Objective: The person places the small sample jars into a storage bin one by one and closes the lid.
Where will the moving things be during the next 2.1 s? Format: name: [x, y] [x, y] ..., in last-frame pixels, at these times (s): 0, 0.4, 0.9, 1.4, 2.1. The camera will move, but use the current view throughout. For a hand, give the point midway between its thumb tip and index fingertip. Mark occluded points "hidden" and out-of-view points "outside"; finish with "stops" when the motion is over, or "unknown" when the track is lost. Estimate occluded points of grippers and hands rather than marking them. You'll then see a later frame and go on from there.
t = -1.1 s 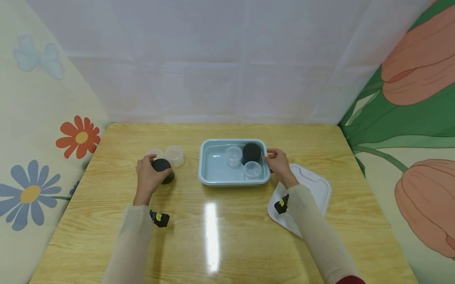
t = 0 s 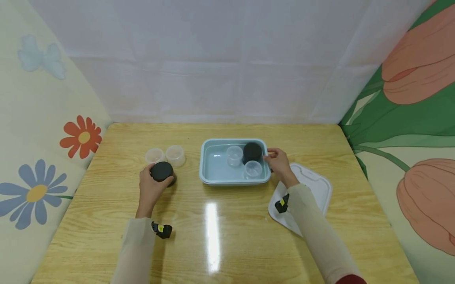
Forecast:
small jar with black lid: [163, 173] [163, 173] [163, 173] [167, 168] [176, 159]
left hand: [155, 170] [155, 170] [156, 170] [159, 166] [169, 156]

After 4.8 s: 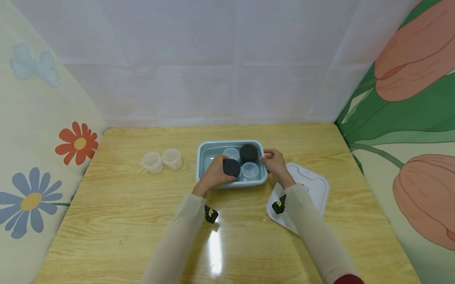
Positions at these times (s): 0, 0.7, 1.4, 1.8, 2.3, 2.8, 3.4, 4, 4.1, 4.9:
left hand: [225, 169] [226, 170] [226, 170] [226, 170] [226, 170] [223, 168] [214, 161] [196, 155] [193, 155] [166, 155]

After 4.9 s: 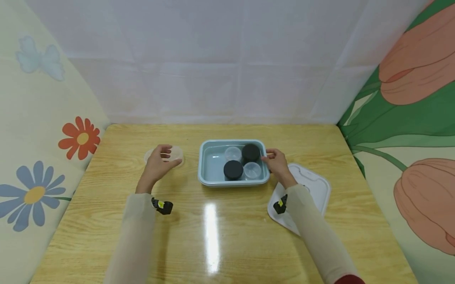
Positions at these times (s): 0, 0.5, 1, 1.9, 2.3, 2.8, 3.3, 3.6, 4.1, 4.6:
small clear plastic jar: [149, 156] [149, 156] [149, 156] [155, 158] [157, 156] [161, 156] [165, 157] [164, 158] [160, 154] [163, 148]
small clear plastic jar: [176, 155] [176, 155] [176, 155] [176, 155] [175, 156] [179, 158] [184, 158] stops
left hand: [169, 153] [153, 153] [145, 151] [147, 154] [150, 153] [155, 154] [159, 156] [158, 157] [153, 152] [157, 145]

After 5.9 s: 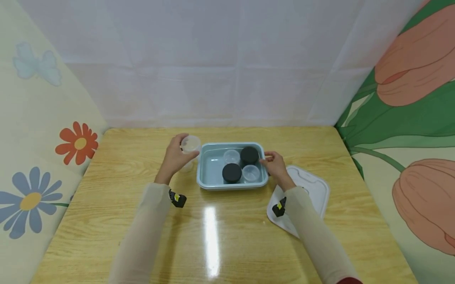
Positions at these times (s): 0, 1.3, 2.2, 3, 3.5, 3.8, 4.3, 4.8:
small clear plastic jar: [191, 145] [212, 150] [213, 154] [215, 159] stops
left hand: [185, 143] [206, 149] [206, 153] [206, 154] [189, 149] [180, 151] [177, 156] [176, 158]

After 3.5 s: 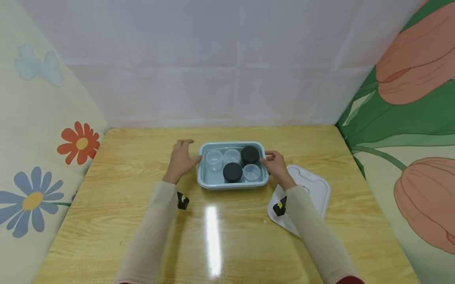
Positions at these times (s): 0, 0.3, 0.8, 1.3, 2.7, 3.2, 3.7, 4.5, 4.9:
small clear plastic jar: [183, 160] [183, 160] [184, 159] [184, 159] [185, 152] [197, 152] [207, 159] [214, 167] [216, 168]
left hand: [189, 149] [181, 151] [178, 155] [177, 157] [181, 148] [193, 149] [202, 155] [208, 164] [208, 166]

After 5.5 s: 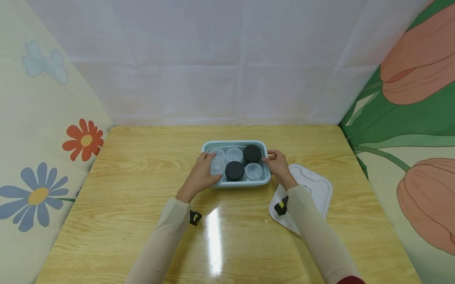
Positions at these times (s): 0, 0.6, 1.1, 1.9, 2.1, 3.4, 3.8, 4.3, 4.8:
left hand: [211, 165] [211, 166] [210, 166] [210, 166] [210, 165] [227, 177] [243, 192] [252, 202] [256, 207]
right hand: [257, 155] [257, 155] [257, 155] [257, 154] [257, 154] [291, 158] [304, 161] [313, 165] [321, 173]

